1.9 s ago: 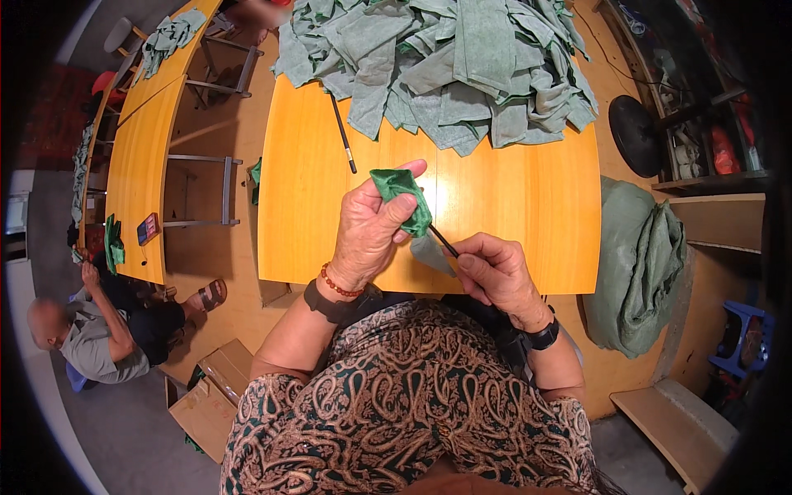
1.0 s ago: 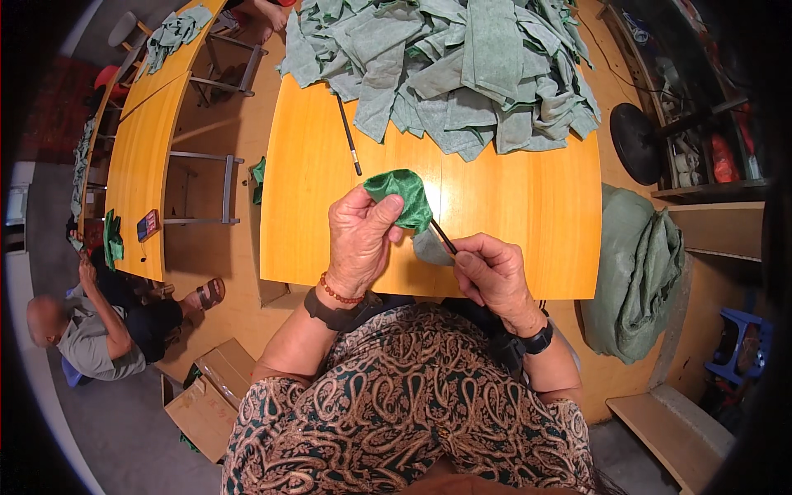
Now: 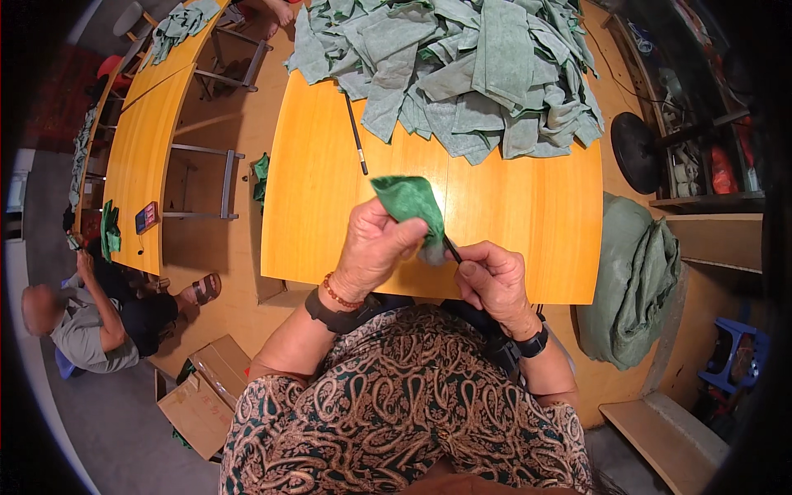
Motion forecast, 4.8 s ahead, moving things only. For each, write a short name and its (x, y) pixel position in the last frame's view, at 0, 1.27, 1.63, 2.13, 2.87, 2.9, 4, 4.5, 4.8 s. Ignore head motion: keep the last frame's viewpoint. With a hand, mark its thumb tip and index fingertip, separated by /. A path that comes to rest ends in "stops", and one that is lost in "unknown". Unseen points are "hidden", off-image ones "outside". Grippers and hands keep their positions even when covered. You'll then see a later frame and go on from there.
green velvet fabric piece: (418, 210) (388, 203) (400, 210) (389, 205) (388, 211) (389, 212) (378, 195) (397, 218) (403, 225)
black chopstick: (454, 252) (435, 253) (439, 252) (435, 250) (434, 252) (435, 252) (438, 244) (465, 191) (474, 174)
left hand: (417, 223)/(421, 203) (376, 210)/(393, 192) (390, 217)/(399, 198) (375, 207)/(369, 194) (363, 199)/(364, 189) (368, 201)/(367, 192) (341, 177)/(360, 170) (368, 202)/(380, 188) (324, 208)/(367, 209)
right hand: (460, 264)/(450, 259) (452, 265)/(441, 263) (448, 264)/(440, 262) (452, 264)/(443, 261) (451, 267)/(443, 265) (451, 267)/(443, 265) (459, 272)/(448, 267) (460, 219)/(460, 200) (459, 221)/(461, 215)

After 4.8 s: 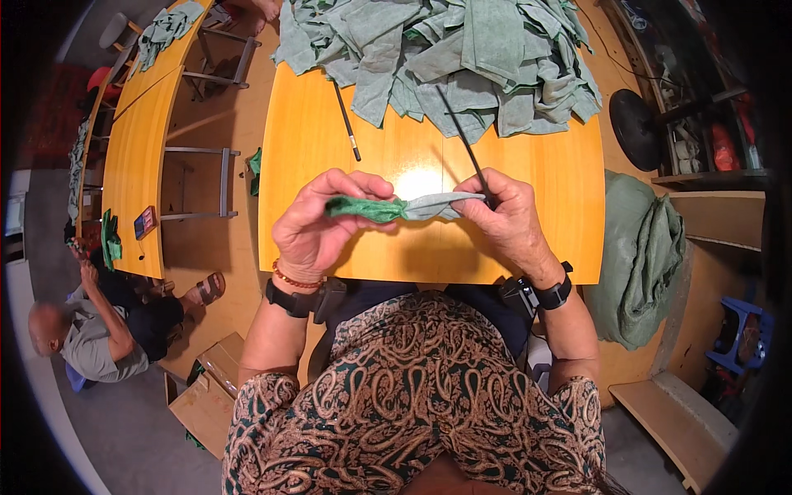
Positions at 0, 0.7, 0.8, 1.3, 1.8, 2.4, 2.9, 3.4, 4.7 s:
green velvet fabric piece: (398, 209) (412, 212) (403, 206) (391, 211) (389, 212) (392, 205) (376, 203) (385, 204) (377, 213)
black chopstick: (470, 153) (442, 169) (432, 195) (441, 246) (436, 244) (419, 231) (428, 238) (426, 242) (432, 236)
left hand: (315, 196)/(359, 194) (409, 223)/(405, 211) (394, 209)/(391, 197) (376, 198)/(370, 187) (369, 197)/(379, 186) (394, 199)/(400, 188) (358, 179)/(360, 179) (370, 190)/(371, 185) (356, 179)/(374, 170)
right hand: (458, 202)/(460, 196) (459, 208)/(461, 196) (444, 237)/(444, 220) (464, 271)/(447, 245) (454, 264)/(436, 241) (432, 239)/(415, 237) (453, 263)/(434, 242) (440, 256)/(422, 237) (457, 265)/(439, 242)

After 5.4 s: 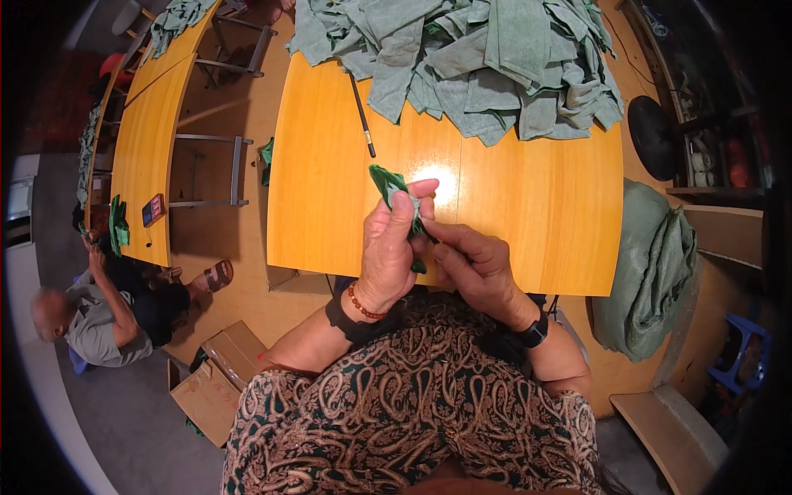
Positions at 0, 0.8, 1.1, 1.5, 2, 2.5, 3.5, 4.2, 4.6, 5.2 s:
green velvet fabric piece: (398, 198) (400, 193) (400, 187) (394, 192) (409, 189) (412, 208) (413, 224) (419, 223) (424, 221) (381, 182)
black chopstick: (431, 238) (440, 236) (423, 218) (444, 244) (443, 235) (445, 238) (441, 242) (453, 244) (449, 244) (492, 203)
left hand: (400, 192)/(429, 185) (387, 180)/(419, 175) (410, 195)/(431, 183) (381, 183)/(392, 197) (411, 197)/(410, 203) (405, 191)/(407, 190) (400, 186)/(412, 181) (391, 188)/(411, 170) (409, 203)/(432, 199) (329, 145)/(360, 145)
right hand: (439, 250)/(425, 227) (453, 251)/(436, 235) (432, 226)/(416, 211) (459, 259)/(443, 245) (460, 251)/(444, 244) (459, 250)/(443, 244) (445, 247)/(434, 238) (463, 251)/(448, 243) (457, 247)/(443, 243) (471, 245)/(471, 232)

